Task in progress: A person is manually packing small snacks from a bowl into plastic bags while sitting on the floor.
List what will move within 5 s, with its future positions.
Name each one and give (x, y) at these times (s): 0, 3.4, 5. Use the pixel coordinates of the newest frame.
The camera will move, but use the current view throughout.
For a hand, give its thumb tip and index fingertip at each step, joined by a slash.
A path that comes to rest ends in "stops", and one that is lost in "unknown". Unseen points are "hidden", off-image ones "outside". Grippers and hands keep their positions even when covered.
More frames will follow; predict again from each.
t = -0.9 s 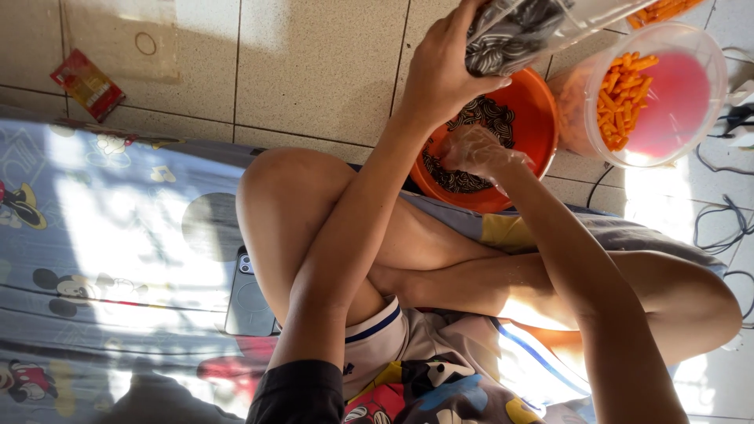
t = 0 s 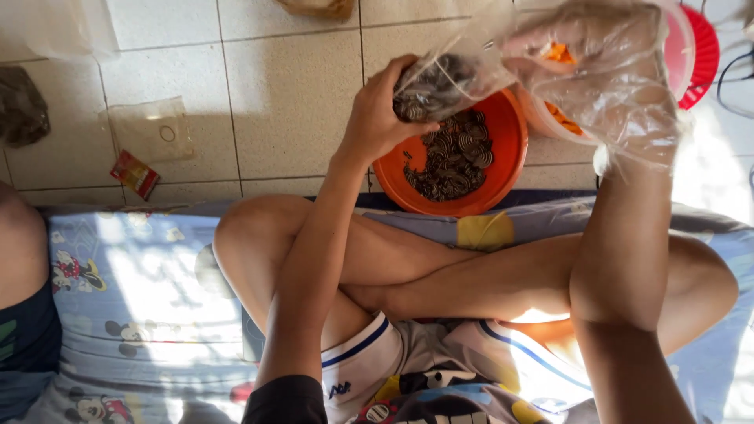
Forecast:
clear plastic bag of dark spiral snacks: (448, 78) (419, 46) (415, 32)
left hand: (441, 126)/(418, 61) (425, 100)/(377, 41) (427, 84)/(369, 34)
right hand: (503, 33)/(511, 41) (416, 172)/(406, 167) (419, 141)/(431, 142)

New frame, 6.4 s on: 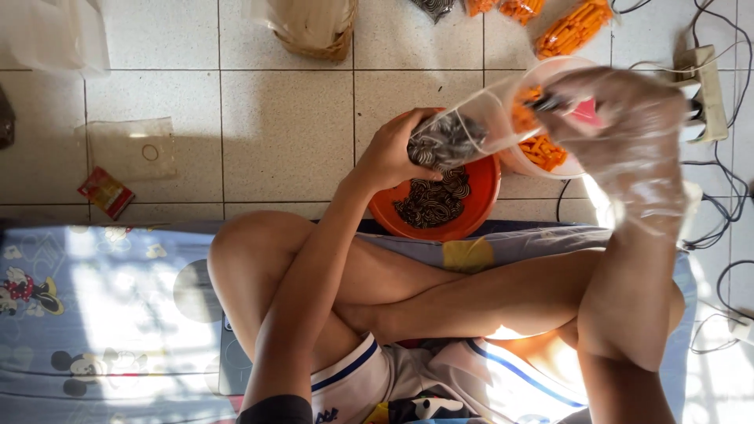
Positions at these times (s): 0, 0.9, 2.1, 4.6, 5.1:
clear plastic bag of dark spiral snacks: (459, 132) (403, 74) (418, 77) (425, 85) (451, 106)
left hand: (444, 179)/(435, 116) (421, 121)/(374, 69) (427, 123)/(384, 72) (429, 132)/(390, 77) (435, 157)/(416, 98)
right hand: (535, 101)/(549, 87) (421, 175)/(412, 171) (411, 181)/(409, 176) (404, 189)/(406, 183) (523, 119)/(535, 114)

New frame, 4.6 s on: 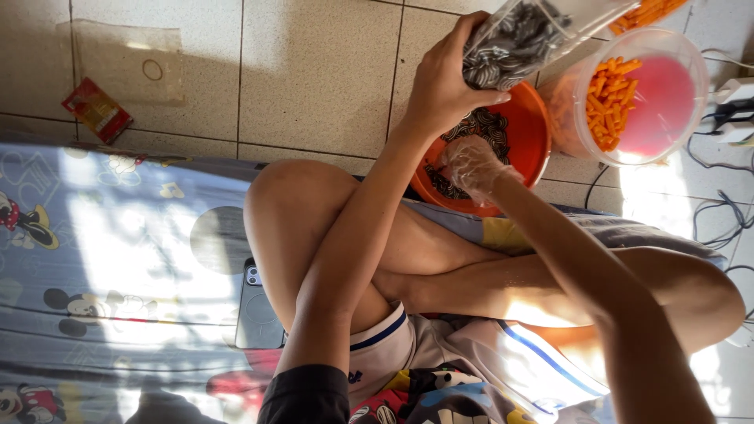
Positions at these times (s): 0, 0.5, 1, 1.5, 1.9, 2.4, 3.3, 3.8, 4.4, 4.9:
clear plastic bag of dark spiral snacks: (527, 38) (548, 69) (553, 88) (512, 20) (530, 26) (534, 35) (549, 89) (509, 27) (520, 29) (515, 33)
left hand: (513, 97)/(487, 21) (511, 127)/(510, 52) (526, 149)/(532, 72) (517, 83)/(478, 8) (516, 88)/(485, 15) (514, 97)/(489, 18) (521, 140)/(527, 67) (505, 82)/(472, 17) (501, 83)/(465, 19) (497, 87)/(462, 19)
right hand: (447, 155)/(451, 149) (672, 99)/(694, 95) (720, 49)/(708, 60) (480, 144)/(482, 143) (462, 141)/(469, 142) (497, 120)/(496, 128) (746, 35)/(728, 43) (473, 144)/(472, 143) (448, 154)/(450, 164) (447, 153)/(458, 162)

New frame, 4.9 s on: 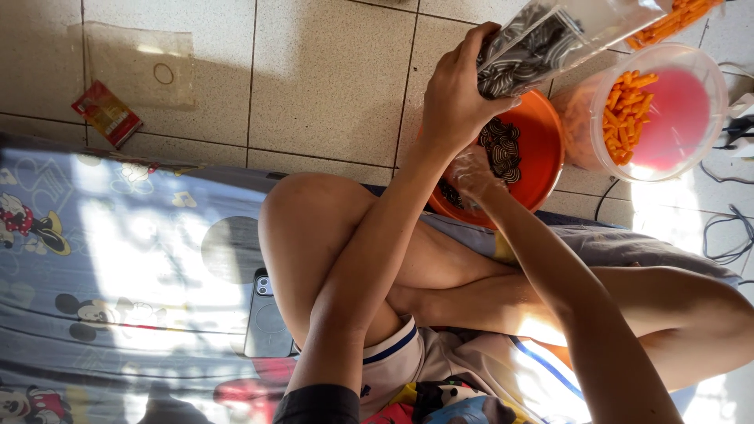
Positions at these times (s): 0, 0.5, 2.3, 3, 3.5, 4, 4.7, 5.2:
clear plastic bag of dark spiral snacks: (542, 45) (550, 44) (547, 33) (550, 36) (539, 45) (554, 50) (571, 128) (570, 61)
left hand: (520, 97)/(489, 29) (526, 98)/(504, 29) (536, 95)/(507, 21) (536, 92)/(505, 21) (530, 98)/(501, 27) (535, 110)/(517, 32) (541, 180)/(553, 98) (549, 133)/(539, 59)
right hand: (459, 157)/(469, 167) (450, 148)/(459, 156) (490, 151)/(478, 144) (481, 124)/(483, 126) (454, 181)/(448, 181) (490, 176)/(485, 162) (717, 121)/(734, 110) outside

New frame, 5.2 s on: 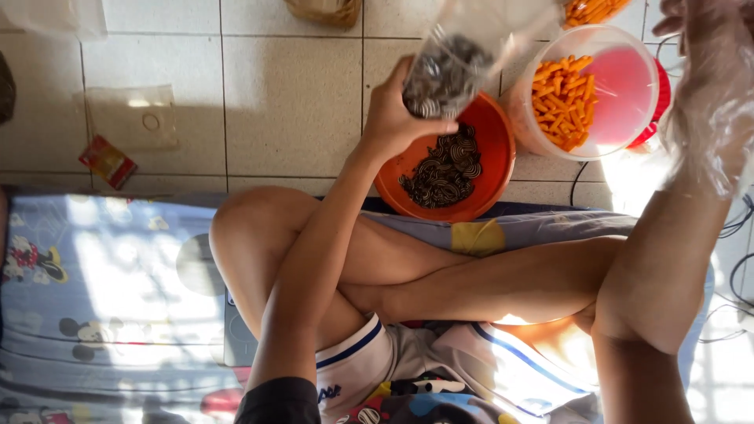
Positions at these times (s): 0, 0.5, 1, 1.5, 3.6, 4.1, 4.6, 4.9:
clear plastic bag of dark spiral snacks: (457, 65) (424, 46) (441, 47) (437, 48) (437, 53) (456, 82) (470, 107) (469, 106)
left hand: (456, 130)/(432, 68) (436, 96)/(390, 40) (442, 99)/(398, 42) (439, 104)/(398, 46) (442, 108)/(403, 51) (449, 154)/(432, 82) (459, 164)/(457, 94) (460, 163)/(458, 93)
right hand: (674, 64)/(654, 4) (447, 128)/(453, 129) (418, 165)/(425, 158) (440, 151)/(439, 146) (419, 171)/(421, 169) (580, 64)/(582, 57) (533, 87)/(536, 76) (525, 80)/(521, 72)

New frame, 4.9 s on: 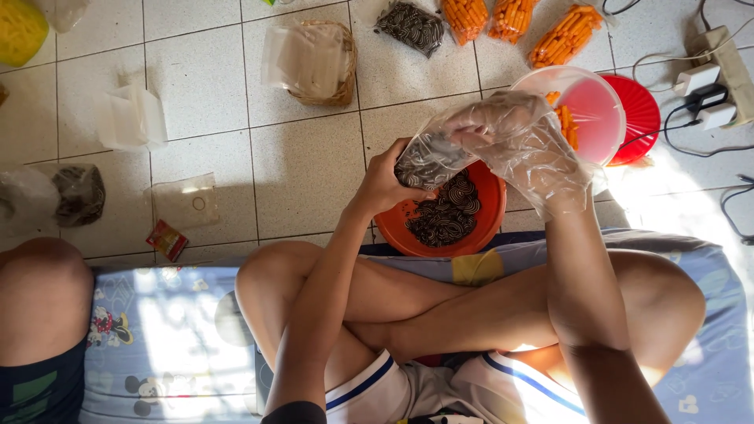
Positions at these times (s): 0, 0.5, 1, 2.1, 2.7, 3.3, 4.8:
clear plastic bag of dark spiral snacks: (436, 153) (400, 124) (372, 112) (393, 133) (427, 179) (388, 116) (389, 105)
left hand: (437, 200)/(425, 144) (419, 173)/(384, 129) (403, 150)/(365, 116) (410, 186)/(370, 135) (427, 232)/(407, 171) (412, 162)/(369, 120) (408, 149)/(360, 109)
right hand: (454, 129)/(452, 124) (493, 98)/(484, 100) (413, 202)/(419, 196) (441, 199)/(442, 191) (441, 191)/(434, 178) (437, 166)/(427, 163) (425, 194)/(434, 195)

